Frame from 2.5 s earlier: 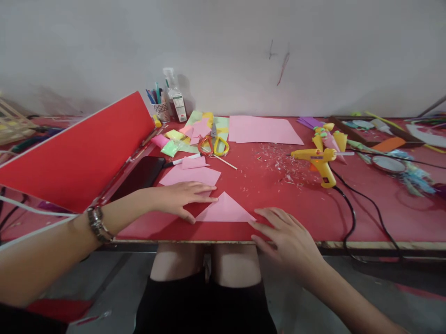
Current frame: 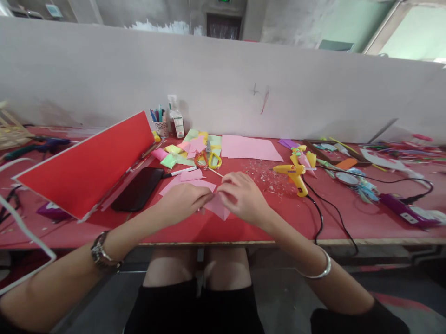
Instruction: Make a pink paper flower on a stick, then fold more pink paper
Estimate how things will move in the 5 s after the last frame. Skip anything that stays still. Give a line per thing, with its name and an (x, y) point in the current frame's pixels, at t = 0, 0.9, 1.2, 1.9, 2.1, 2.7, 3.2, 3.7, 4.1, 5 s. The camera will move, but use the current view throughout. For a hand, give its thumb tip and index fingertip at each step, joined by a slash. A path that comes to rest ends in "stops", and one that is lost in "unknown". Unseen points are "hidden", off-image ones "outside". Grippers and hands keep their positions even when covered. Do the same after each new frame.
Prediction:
pink origami paper triangle: (220, 206) (209, 206) (206, 220) (218, 168) (213, 162) (216, 169) (210, 163) (211, 162) (210, 162) (214, 163)
left hand: (209, 194)/(201, 209) (198, 194)/(188, 210) (210, 199)/(204, 205) (201, 177)/(209, 158) (210, 169)/(215, 161) (204, 169)/(203, 172) (194, 160)/(190, 163) (210, 167)/(205, 176) (209, 168)/(207, 170) (212, 171)/(212, 175)
right hand: (223, 191)/(220, 193) (227, 195)/(225, 199) (216, 201)/(218, 206) (232, 169)/(234, 177) (222, 165)/(225, 175) (227, 163)/(225, 157) (218, 177)/(215, 169) (220, 166)/(222, 174) (221, 165)/(225, 164) (217, 169)/(217, 170)

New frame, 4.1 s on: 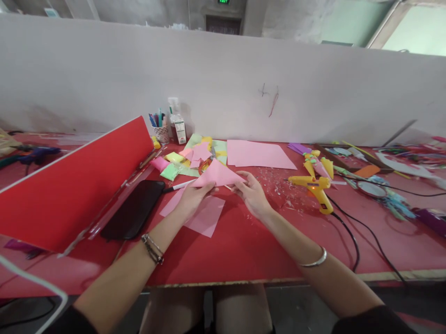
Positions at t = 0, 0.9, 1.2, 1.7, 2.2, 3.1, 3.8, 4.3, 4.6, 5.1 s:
pink origami paper triangle: (217, 175) (222, 177) (222, 182) (224, 185) (225, 185) (221, 185) (224, 191) (222, 189) (220, 190) (217, 193)
left hand: (217, 183)/(214, 185) (221, 186)/(221, 191) (223, 193)/(223, 199) (222, 193)/(225, 191) (225, 197)/(226, 194) (225, 189)/(224, 188) (229, 191)/(222, 207) (227, 187)/(220, 204) (227, 188)/(221, 206) (223, 188)/(217, 203)
right hand: (232, 181)/(236, 177) (227, 186)/(227, 186) (225, 190)/(224, 189) (223, 194)/(220, 190) (223, 192)/(223, 192) (226, 188)/(226, 186) (227, 188)/(229, 182) (226, 185)/(234, 203) (226, 186)/(232, 204) (223, 188)/(232, 205)

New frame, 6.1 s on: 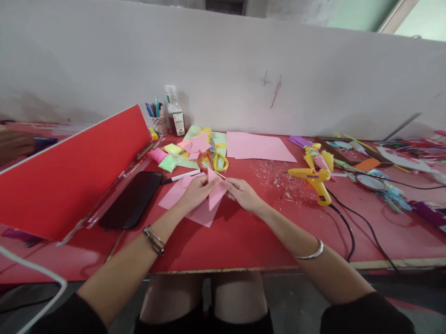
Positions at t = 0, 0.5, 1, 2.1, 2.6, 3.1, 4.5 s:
left hand: (222, 177)/(209, 190) (220, 175)/(210, 193) (218, 173)/(209, 192) (213, 179)/(208, 193) (224, 185)/(209, 196) (222, 178)/(210, 190) (223, 183)/(220, 198)
right hand: (220, 182)/(228, 194) (220, 180)/(226, 196) (214, 188)/(221, 203) (223, 182)/(226, 187) (223, 182)/(228, 182) (227, 182)/(223, 180) (224, 183)/(225, 179)

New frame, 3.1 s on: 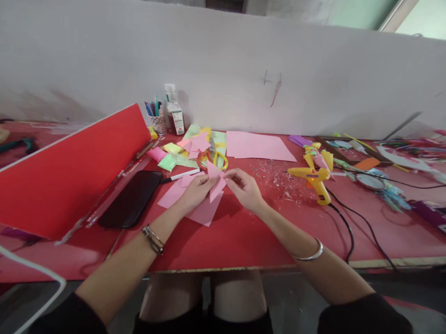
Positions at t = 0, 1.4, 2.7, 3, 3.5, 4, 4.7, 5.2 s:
left hand: (221, 177)/(210, 189) (223, 182)/(220, 197) (219, 179)/(211, 187) (213, 170)/(212, 184) (205, 166)/(202, 183) (221, 181)/(208, 199) (222, 179)/(209, 198) (220, 179)/(212, 199)
right hand: (227, 181)/(223, 179) (224, 182)/(225, 178) (218, 188)/(220, 194) (218, 187)/(222, 195) (218, 190)/(221, 197) (219, 188)/(220, 195) (221, 184)/(224, 191) (225, 180)/(228, 185)

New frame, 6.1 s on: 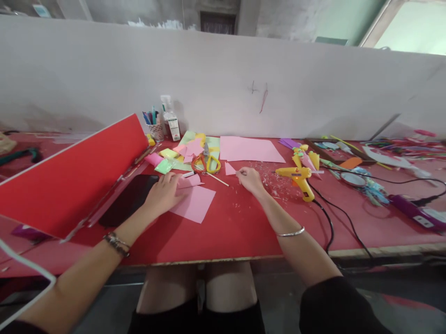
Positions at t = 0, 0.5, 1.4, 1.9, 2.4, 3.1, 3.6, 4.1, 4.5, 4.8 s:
rectangular pink paper sheet: (190, 202) (190, 202) (188, 205) (203, 199) (217, 184) (219, 195) (216, 224) (230, 216) (233, 221) (230, 220)
small folded pink triangle: (192, 180) (195, 177) (196, 177) (189, 170) (185, 174) stops
small folded pink triangle: (186, 185) (190, 183) (190, 184) hidden hidden hidden hidden (190, 193) stops
left hand: (186, 191)/(182, 176) (189, 186)/(190, 182) (190, 192)/(198, 180) (189, 183)/(189, 182) (209, 188)/(211, 181) (211, 195)/(206, 200) (208, 185)/(207, 191) (199, 199)/(204, 197) (218, 221)/(224, 202) (224, 231)/(225, 202)
right hand: (237, 173)/(236, 178) (235, 175)/(233, 180) (197, 210)/(200, 190) (220, 191)/(216, 185) (243, 182)/(243, 179) (242, 192)/(237, 192) (248, 212)/(236, 211) (252, 223)/(247, 227) (252, 227)/(250, 231) (239, 216)/(242, 222)

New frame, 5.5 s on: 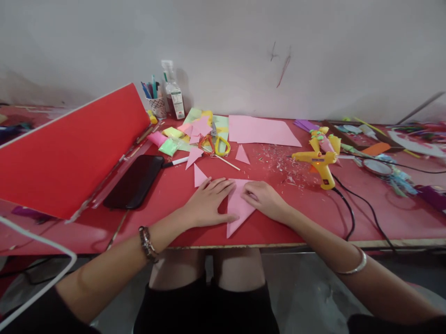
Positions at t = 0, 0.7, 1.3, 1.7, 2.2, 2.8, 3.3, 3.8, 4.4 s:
left hand: (237, 218)/(236, 186) (237, 222)/(235, 186) (235, 227)/(237, 200) (237, 227)/(238, 204) (234, 228)/(236, 206) (231, 234)/(236, 208) (229, 234)/(235, 205) (226, 235)/(235, 204) (225, 235)/(234, 203)
right hand: (241, 194)/(249, 201) (239, 192)/(248, 199) (240, 192)/(245, 199) (240, 191)/(244, 198) (239, 191)/(244, 198) (240, 191)/(245, 199) (240, 192)/(245, 199) (242, 206)/(236, 201) (255, 230)/(243, 220)

